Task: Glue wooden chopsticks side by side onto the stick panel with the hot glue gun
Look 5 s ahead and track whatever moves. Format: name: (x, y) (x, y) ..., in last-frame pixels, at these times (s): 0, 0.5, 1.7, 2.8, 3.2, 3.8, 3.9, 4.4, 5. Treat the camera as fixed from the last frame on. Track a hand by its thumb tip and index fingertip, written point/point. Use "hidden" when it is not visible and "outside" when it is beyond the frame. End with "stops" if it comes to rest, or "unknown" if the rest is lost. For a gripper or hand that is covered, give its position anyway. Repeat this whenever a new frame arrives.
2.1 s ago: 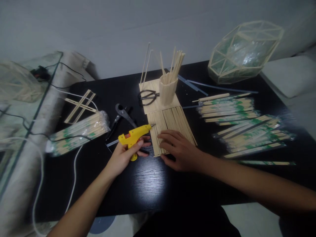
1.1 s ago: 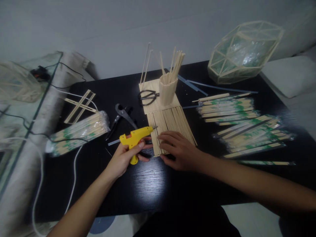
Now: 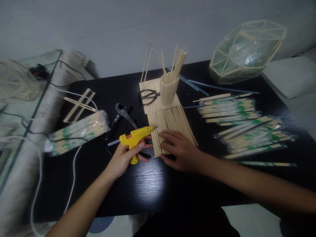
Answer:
yellow hot glue gun: (135, 138) (135, 138) (135, 138) (136, 138) (136, 138) (135, 141) (136, 143) (140, 150) (140, 150)
left hand: (147, 142)/(148, 140) (147, 143)/(149, 139) (147, 142)/(149, 139) (147, 143)/(149, 138) (147, 143)/(149, 139) (141, 144)/(140, 152) (142, 147)/(139, 155) (146, 156)/(140, 162) (146, 157)/(137, 163)
right hand: (162, 154)/(160, 150) (162, 154)/(160, 150) (162, 153)/(160, 150) (162, 153)/(160, 149) (162, 154)/(160, 149) (162, 154)/(157, 141) stops

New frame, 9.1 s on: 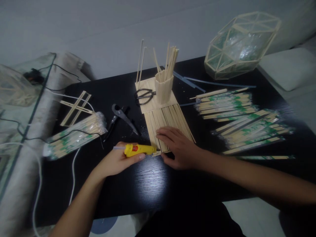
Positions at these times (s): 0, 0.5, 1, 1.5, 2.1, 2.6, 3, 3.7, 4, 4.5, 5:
yellow hot glue gun: (138, 149) (138, 149) (136, 147) (137, 147) (136, 143) (120, 137) (132, 141) stops
left hand: (144, 156)/(140, 160) (143, 155)/(139, 159) (143, 152)/(142, 155) (143, 152)/(141, 156) (143, 147)/(141, 151) (134, 142)/(131, 145) (145, 143)/(148, 138) (146, 144)/(150, 140) (146, 144)/(149, 137) stops

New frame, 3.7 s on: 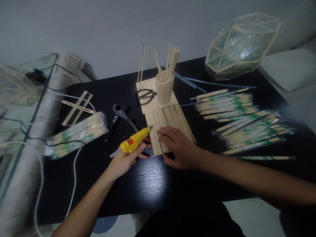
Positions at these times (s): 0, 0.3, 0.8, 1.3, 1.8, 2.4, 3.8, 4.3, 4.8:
yellow hot glue gun: (135, 141) (135, 140) (134, 141) (135, 141) (135, 141) (127, 140) (129, 139) stops
left hand: (147, 144)/(150, 140) (147, 143)/(150, 137) (147, 144)/(150, 137) (147, 144)/(150, 137) (147, 144)/(151, 138) (141, 141)/(140, 146) (136, 141)/(135, 149) (137, 141)/(137, 150) (137, 141)/(138, 149)
right hand: (164, 153)/(157, 144) (164, 153)/(158, 144) (164, 153)/(157, 144) (164, 152)/(157, 144) (164, 153)/(157, 144) (164, 152)/(159, 144) (163, 152)/(161, 149) stops

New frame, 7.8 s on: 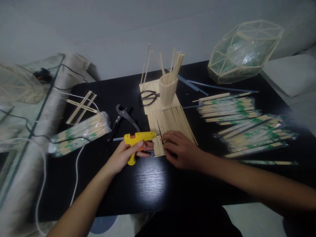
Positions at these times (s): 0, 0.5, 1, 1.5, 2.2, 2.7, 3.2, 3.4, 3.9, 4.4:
yellow hot glue gun: (138, 139) (137, 143) (141, 150) (142, 150) (140, 149) (140, 146) (140, 145) (140, 145) (139, 142) (138, 141)
left hand: (145, 142)/(148, 147) (143, 149)/(140, 157) (145, 155)/(139, 162) (147, 156)/(141, 161) (145, 155)/(137, 161) (144, 152)/(140, 158) (146, 150)/(142, 156) (146, 149)/(144, 154) (146, 148)/(142, 152) (146, 146)/(141, 152)
right hand: (165, 148)/(163, 152) (166, 146)/(164, 150) (165, 146)/(163, 149) (165, 146)/(163, 149) (166, 146)/(163, 149) (166, 146)/(163, 149) (166, 145)/(163, 149) (165, 145)/(163, 149) (167, 144)/(162, 145) (167, 144)/(163, 143)

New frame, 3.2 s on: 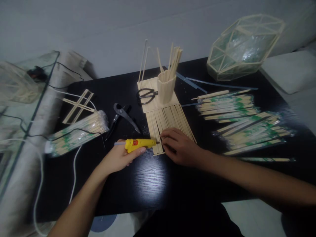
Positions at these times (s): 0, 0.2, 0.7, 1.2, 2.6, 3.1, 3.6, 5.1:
yellow hot glue gun: (138, 144) (138, 144) (138, 141) (136, 140) (134, 138) (138, 142) (138, 142) (140, 148)
left hand: (144, 149)/(140, 155) (145, 148)/(142, 153) (145, 147)/(141, 151) (144, 145)/(140, 151) (143, 140)/(145, 145) (145, 147)/(140, 152) (146, 148)/(141, 152) (147, 156)/(141, 159)
right hand: (164, 144)/(162, 148) (164, 144)/(162, 148) (165, 143)/(161, 144) (166, 143)/(161, 142) (164, 152)/(159, 143) (163, 152)/(158, 139) stops

